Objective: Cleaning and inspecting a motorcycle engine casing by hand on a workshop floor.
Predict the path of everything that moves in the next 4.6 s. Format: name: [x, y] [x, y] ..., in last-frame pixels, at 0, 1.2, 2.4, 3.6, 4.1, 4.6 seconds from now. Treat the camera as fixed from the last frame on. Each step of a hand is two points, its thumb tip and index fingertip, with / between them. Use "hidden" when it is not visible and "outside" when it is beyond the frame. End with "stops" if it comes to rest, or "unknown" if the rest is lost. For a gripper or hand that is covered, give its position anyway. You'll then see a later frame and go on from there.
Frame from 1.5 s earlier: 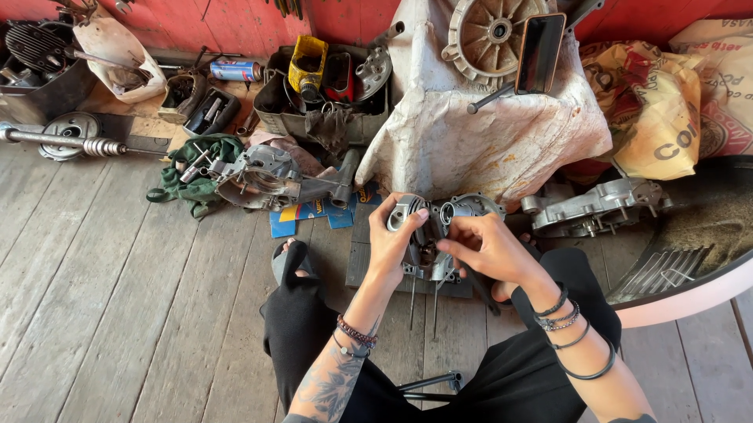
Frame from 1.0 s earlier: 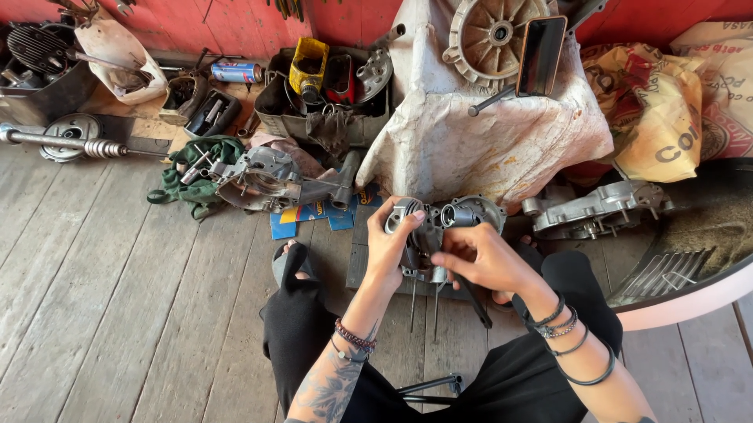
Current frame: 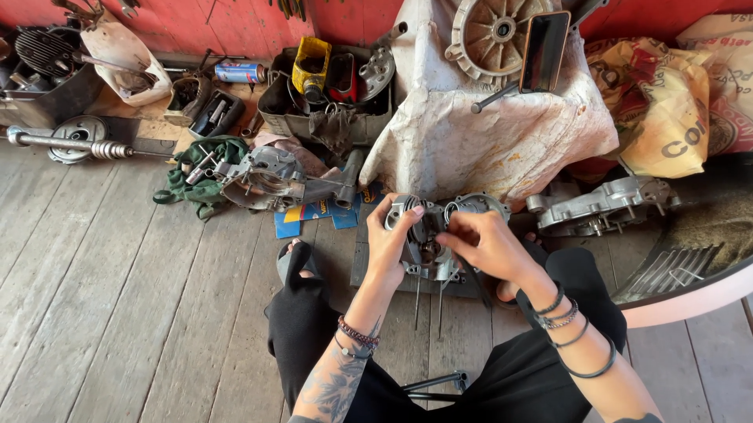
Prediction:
right hand: [441, 239]/[452, 246] [439, 251]/[450, 258] [438, 257]/[452, 259] [442, 246]/[453, 250] [445, 242]/[454, 248] [438, 259]/[452, 262]

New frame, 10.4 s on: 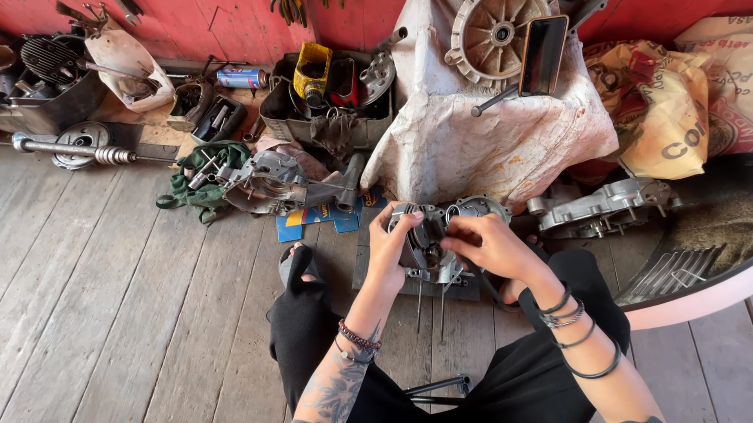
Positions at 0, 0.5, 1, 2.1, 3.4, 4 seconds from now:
right hand: [447, 241]/[450, 246] [441, 259]/[448, 264] [452, 247]/[454, 251] [454, 255]/[457, 258] [452, 249]/[454, 252] [449, 260]/[453, 263]

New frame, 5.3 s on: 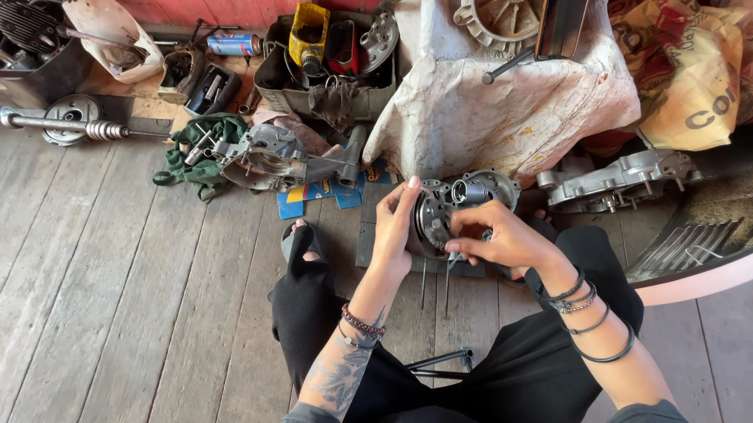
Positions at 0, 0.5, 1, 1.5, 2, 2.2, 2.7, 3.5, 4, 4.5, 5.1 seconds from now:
left hand: [418, 179]/[424, 203] [418, 187]/[420, 204] [417, 192]/[417, 204] [418, 196]/[419, 206] [406, 192]/[413, 201] [398, 190]/[406, 201] [406, 194]/[415, 205] [427, 196]/[428, 203] stops
right hand: [448, 248]/[456, 249] [451, 235]/[458, 239] [455, 224]/[461, 228] [446, 259]/[455, 253] [467, 199]/[468, 202] [450, 226]/[462, 229] [459, 215]/[467, 210] [462, 228]/[465, 215] [457, 243]/[461, 226] [457, 247]/[463, 234] [460, 233]/[466, 223]

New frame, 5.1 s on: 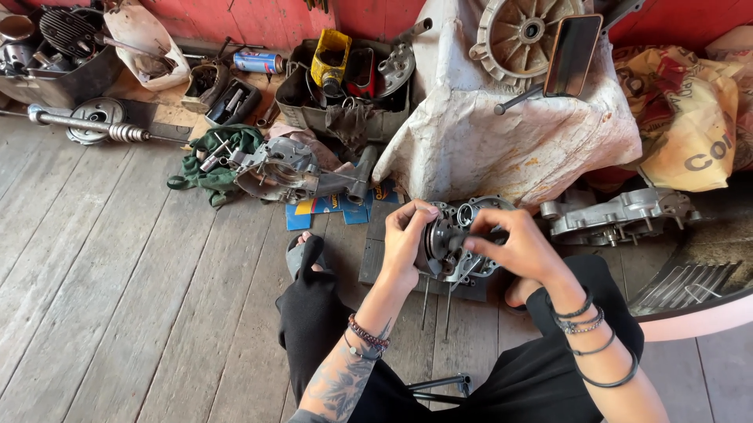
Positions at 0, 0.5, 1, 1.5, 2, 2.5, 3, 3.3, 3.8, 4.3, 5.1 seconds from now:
right hand: [464, 248]/[471, 239] [467, 242]/[474, 240] [458, 265]/[471, 263] [466, 236]/[474, 243] [460, 254]/[473, 254] [459, 258]/[471, 257] [464, 234]/[473, 243] [460, 242]/[469, 249] [457, 279]/[470, 269] [464, 251]/[480, 251] [465, 232]/[478, 239]

